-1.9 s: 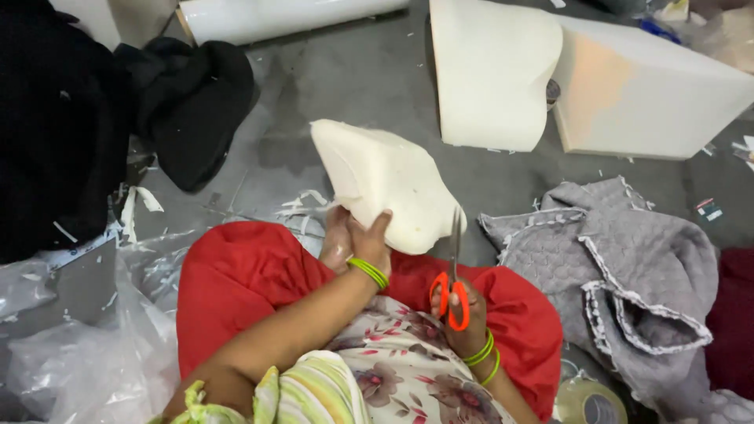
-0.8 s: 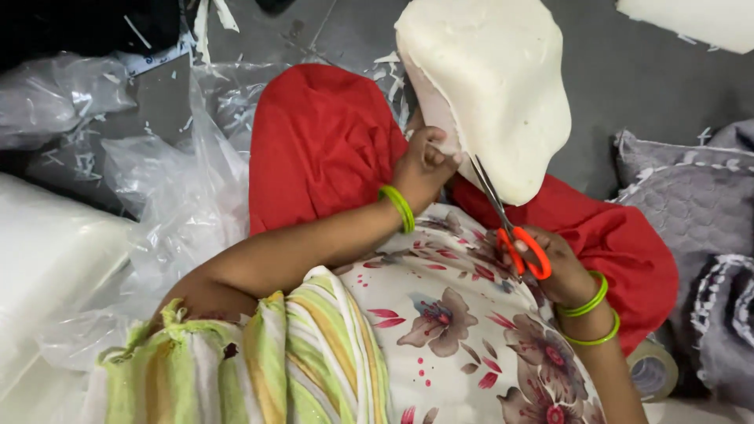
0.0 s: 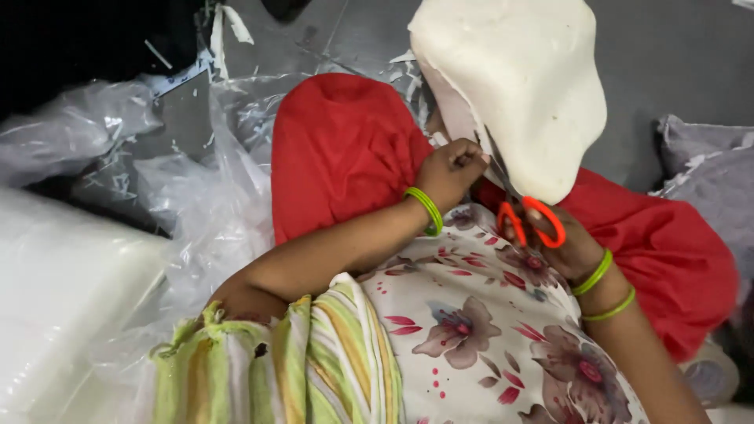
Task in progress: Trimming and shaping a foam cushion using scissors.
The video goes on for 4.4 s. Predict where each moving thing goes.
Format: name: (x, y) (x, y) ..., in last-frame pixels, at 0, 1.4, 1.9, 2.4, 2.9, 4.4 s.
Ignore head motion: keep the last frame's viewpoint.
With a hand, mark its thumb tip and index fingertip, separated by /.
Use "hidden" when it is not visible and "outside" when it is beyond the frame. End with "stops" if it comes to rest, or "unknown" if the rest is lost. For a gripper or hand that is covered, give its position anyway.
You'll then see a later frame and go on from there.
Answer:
small white contoured foam cushion: (515, 88) (505, 67) (506, 67) (516, 81) (509, 78) (496, 76)
orange-handled scissors: (516, 198) (533, 175) (542, 169) (520, 234) (560, 211) (527, 119)
thin white foam trimming strip: (483, 141) (481, 139) (480, 149) (442, 132) (438, 148) (412, 153)
left hand: (487, 161)/(484, 161) (478, 158)/(477, 161) (481, 164)/(476, 167) (456, 134)/(444, 121) (434, 109)/(395, 75) (454, 78)/(457, 31)
right hand: (536, 212)/(511, 217) (555, 184)/(534, 199) (564, 176)/(541, 185) (535, 245)/(529, 241) (581, 242)/(549, 222) (540, 155)/(551, 127)

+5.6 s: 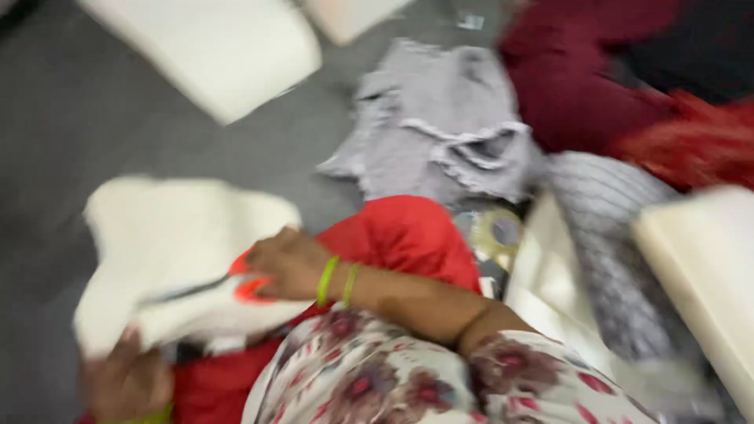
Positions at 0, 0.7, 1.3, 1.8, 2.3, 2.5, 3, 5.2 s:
small white contoured foam cushion: (183, 259) (209, 261) (222, 245) (226, 245) (217, 243) (211, 249) (193, 263) (208, 246)
orange-handled scissors: (226, 283) (229, 280) (301, 187) (304, 178) (307, 176) (306, 177) (300, 182) (287, 198)
left hand: (135, 328)/(124, 296) (139, 325)/(121, 294) (119, 331)/(45, 331) (93, 346)/(89, 333) (64, 345)/(54, 339) (55, 352)/(43, 350) (56, 355)/(42, 364) unknown
right hand: (256, 294)/(245, 270) (261, 295)/(258, 271) (309, 192)/(303, 181) (308, 194)/(311, 196) (311, 192)/(312, 195) (308, 193)/(312, 199) (303, 198)/(310, 201) (295, 212)/(302, 210)

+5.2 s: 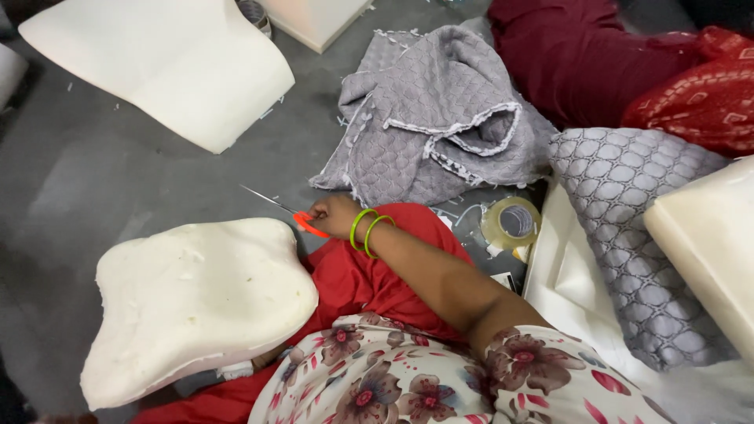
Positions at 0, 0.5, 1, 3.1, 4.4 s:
small white contoured foam cushion: (198, 303) (198, 303) (198, 303) (198, 303) (138, 324)
orange-handled scissors: (295, 214) (295, 215) (292, 216) (325, 153) (292, 236)
right hand: (304, 228)/(312, 223) (301, 230)/(314, 226) (300, 230)/(311, 224) (330, 186)/(323, 168) (311, 245)/(303, 227)

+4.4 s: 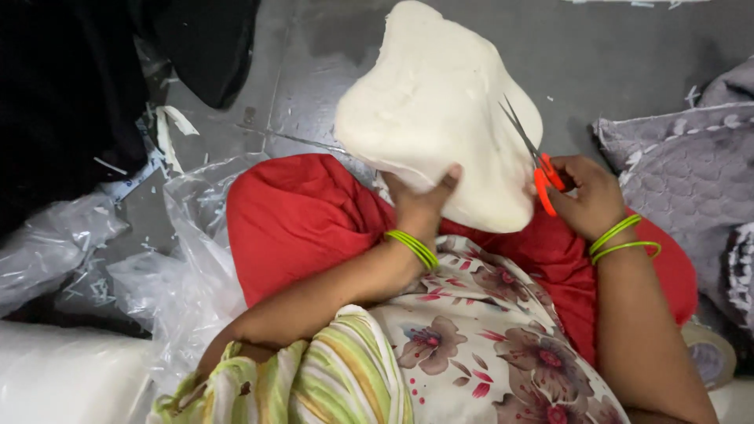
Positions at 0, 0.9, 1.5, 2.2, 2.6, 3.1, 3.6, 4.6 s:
small white contoured foam cushion: (438, 118) (435, 109) (446, 101) (455, 88) (454, 97) (465, 96) (516, 76) (525, 259)
orange-handled scissors: (535, 163) (607, 146) (618, 124) (669, 140) (659, 117) (718, 108) (753, 129) outside
left hand: (455, 167)/(387, 147) (400, 130)/(365, 102) (404, 138)/(375, 104) (456, 180)/(486, 158) (447, 201)/(456, 188) (448, 201)/(467, 175) (431, 146)/(439, 91) (466, 233)/(512, 122)
right hand: (542, 187)/(551, 166) (601, 169)/(618, 166) (612, 140)/(612, 143) (669, 143)/(655, 150) (658, 123)/(646, 129) (725, 147)/(672, 145) (730, 153)/(692, 152) (701, 220)/(709, 196)

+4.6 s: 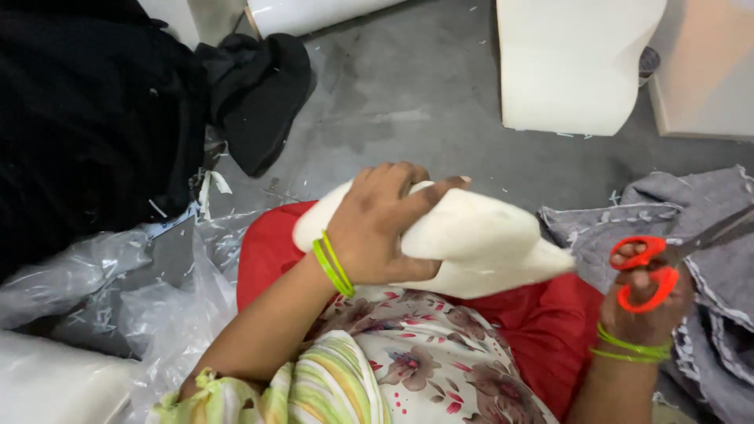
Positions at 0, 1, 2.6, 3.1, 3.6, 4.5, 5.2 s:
small white contoured foam cushion: (454, 238) (440, 240) (447, 296) (469, 241) hidden hidden hidden
orange-handled scissors: (672, 257) (568, 277) hidden hidden (497, 263) (470, 241) (480, 240)
left hand: (436, 262)/(460, 175) (447, 285)/(493, 217) unknown
right hand: (641, 274)/(646, 256) (589, 306)/(611, 273) (576, 331)/(523, 259) (527, 239)/(528, 204) outside (451, 269)/(459, 243) (478, 251)/(487, 243)

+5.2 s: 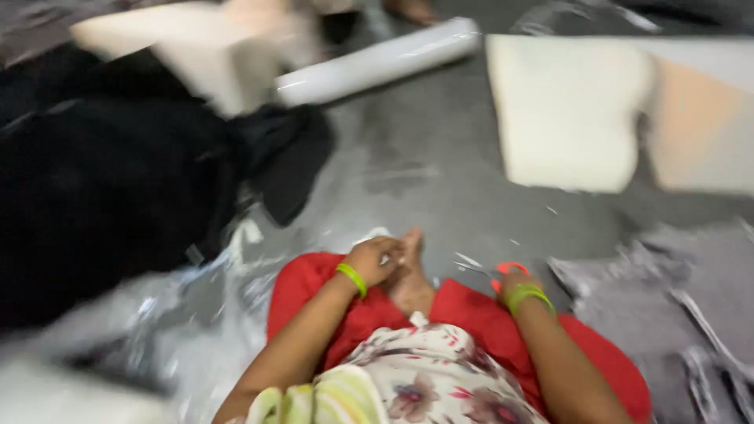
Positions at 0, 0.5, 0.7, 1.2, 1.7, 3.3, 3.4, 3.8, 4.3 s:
orange-handled scissors: (495, 273) (504, 264) (510, 260) (583, 249) (662, 236) (549, 208) (549, 208) (549, 208) hidden
large white curved foam cushion: (568, 112) (568, 112) (568, 112) (568, 112) (568, 112) (639, 88) (623, 98) (577, 126) (456, 199)
left hand: (398, 262)/(399, 248) (319, 274)/(316, 256) (319, 272)/(318, 255) (356, 279)/(348, 273) (402, 331)/(399, 330) (455, 297)/(469, 301) (455, 297)/(469, 300) (455, 280)/(466, 284) (397, 230)/(420, 225)
right hand: (495, 287)/(504, 280) (500, 278)/(503, 256) (504, 277)/(511, 261) (596, 258)/(587, 260) (611, 249)/(660, 249) (547, 80)/(566, 81) unknown

